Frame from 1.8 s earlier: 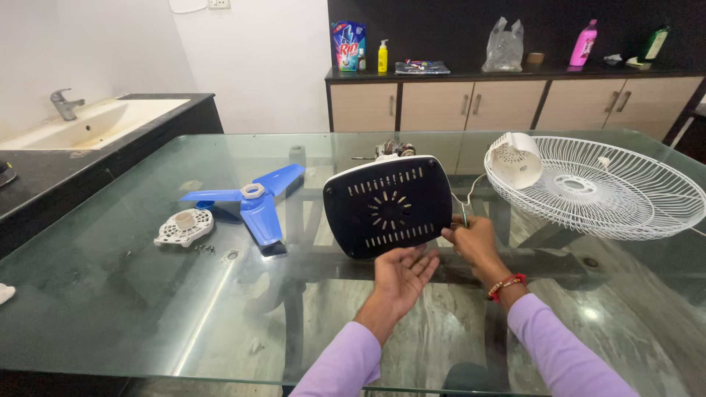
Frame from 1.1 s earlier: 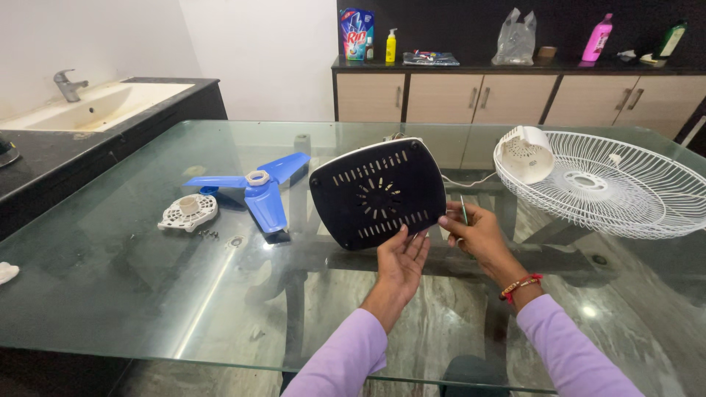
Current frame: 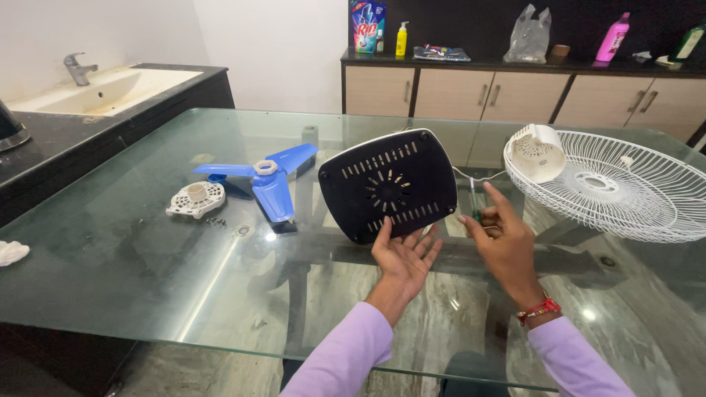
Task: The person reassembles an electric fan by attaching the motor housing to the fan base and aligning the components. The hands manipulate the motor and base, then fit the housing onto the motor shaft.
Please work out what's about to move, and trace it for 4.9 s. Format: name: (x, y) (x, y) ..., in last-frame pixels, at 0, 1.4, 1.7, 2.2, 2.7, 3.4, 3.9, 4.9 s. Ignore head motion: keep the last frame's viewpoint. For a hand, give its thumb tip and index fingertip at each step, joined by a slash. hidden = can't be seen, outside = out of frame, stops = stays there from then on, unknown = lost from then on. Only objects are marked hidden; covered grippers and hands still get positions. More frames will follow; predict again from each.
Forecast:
green-handled screwdriver: (477, 210) (467, 235) (466, 237) (466, 234) (462, 238) (448, 228) (457, 237) (471, 234)
left hand: (384, 219)/(415, 218) (361, 220)/(405, 221) stops
right hand: (463, 220)/(483, 185) (458, 236)/(469, 223) (457, 240)/(462, 229) (456, 237)/(463, 227) (452, 237)/(461, 230) (460, 251)/(458, 250) (458, 242)/(467, 240) (473, 246)/(475, 229)

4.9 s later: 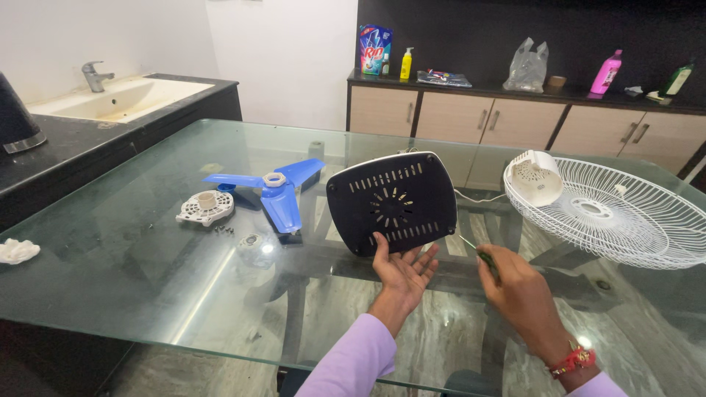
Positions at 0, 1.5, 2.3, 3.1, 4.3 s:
green-handled screwdriver: (479, 251) (462, 250) (467, 258) (469, 243) (462, 241)
right hand: (480, 263)/(483, 247) (459, 251)/(471, 260) (473, 252)/(458, 254) (483, 264)/(475, 245) (477, 260)/(468, 242)

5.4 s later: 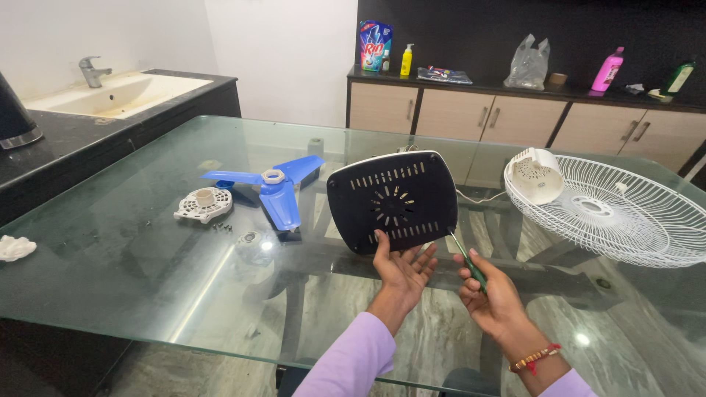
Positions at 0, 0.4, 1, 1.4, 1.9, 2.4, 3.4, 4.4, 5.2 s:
green-handled screwdriver: (468, 259) (473, 252) (477, 254) (473, 242) (468, 242) (462, 256) (472, 243) (464, 240) (467, 247)
right hand: (474, 252)/(458, 259) (479, 254)/(466, 256) (474, 259)/(478, 242) (477, 258)/(471, 241) (482, 268)/(463, 236) (457, 259)/(458, 254) (479, 261)/(470, 243) (473, 262)/(465, 237) (470, 246)/(465, 254)

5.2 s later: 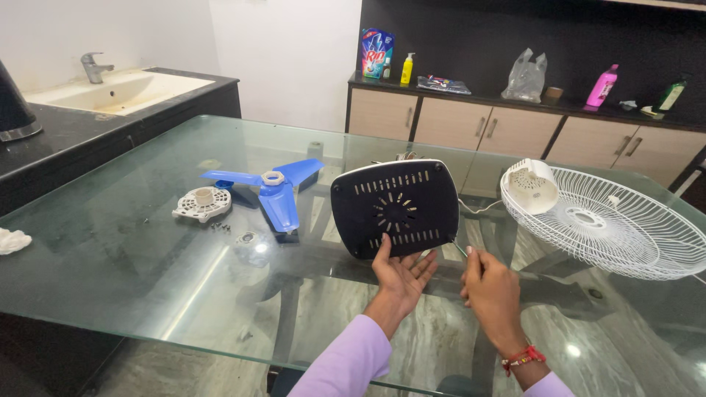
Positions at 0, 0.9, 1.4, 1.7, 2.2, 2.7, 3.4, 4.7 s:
left hand: (383, 235)/(414, 241) (381, 236)/(407, 239) (423, 258)/(423, 245) (415, 267)/(424, 245) (407, 262)/(424, 246) (401, 239)/(425, 240) stops
right hand: (469, 254)/(463, 262) (470, 264)/(472, 251) (471, 268)/(465, 254) (481, 272)/(468, 252) (480, 270)/(466, 248) (479, 277)/(468, 250) (473, 265)/(471, 251) (469, 263)/(470, 247)

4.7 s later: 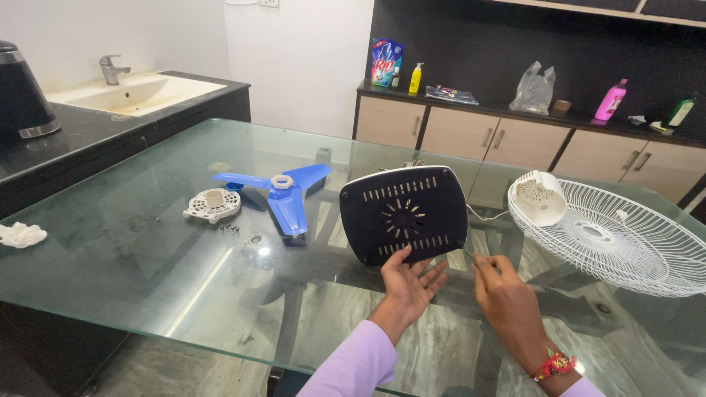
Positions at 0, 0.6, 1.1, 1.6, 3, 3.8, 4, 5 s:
green-handled screwdriver: (472, 257) (464, 260) (469, 262) (483, 274) (463, 258) (472, 270) (475, 269) (467, 266)
right hand: (475, 271)/(476, 255) (462, 271)/(473, 277) (468, 262)/(460, 281) (483, 271)/(483, 272) (461, 275)/(469, 266) (469, 273)/(473, 265) (474, 276)/(477, 261) (466, 278)/(469, 264)

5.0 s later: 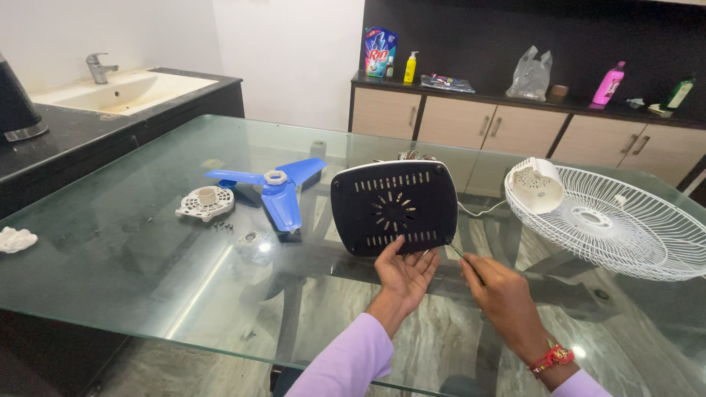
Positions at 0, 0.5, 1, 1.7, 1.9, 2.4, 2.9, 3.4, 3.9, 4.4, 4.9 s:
fan body with black base plate: (394, 208) (394, 208) (393, 209) (392, 209) (392, 210) (395, 211) (397, 213) (398, 212) (399, 213) (402, 216) (405, 219)
green-handled screwdriver: (463, 257) (457, 251) (450, 251) (450, 254) (454, 260) (490, 252) (519, 269) (539, 280) (536, 282) (538, 284) (547, 289)
left hand: (399, 239)/(418, 236) (399, 238)/(421, 239) (401, 239)/(422, 240) (399, 238)/(421, 239) (398, 239)/(420, 239) (401, 240)/(422, 242) (400, 241)/(424, 245) (408, 243)/(428, 248) (415, 245)/(422, 258) (428, 253)/(443, 263) (536, 306)/(527, 260)
right hand: (462, 269)/(466, 255) (458, 268)/(464, 256) (463, 271)/(459, 257) (450, 260)/(452, 268) (452, 259)/(452, 267) (500, 257)/(494, 256) (515, 268)/(520, 263) (530, 269)/(538, 270) (536, 275)/(543, 280) (542, 267)/(545, 261) (510, 260)/(467, 256)

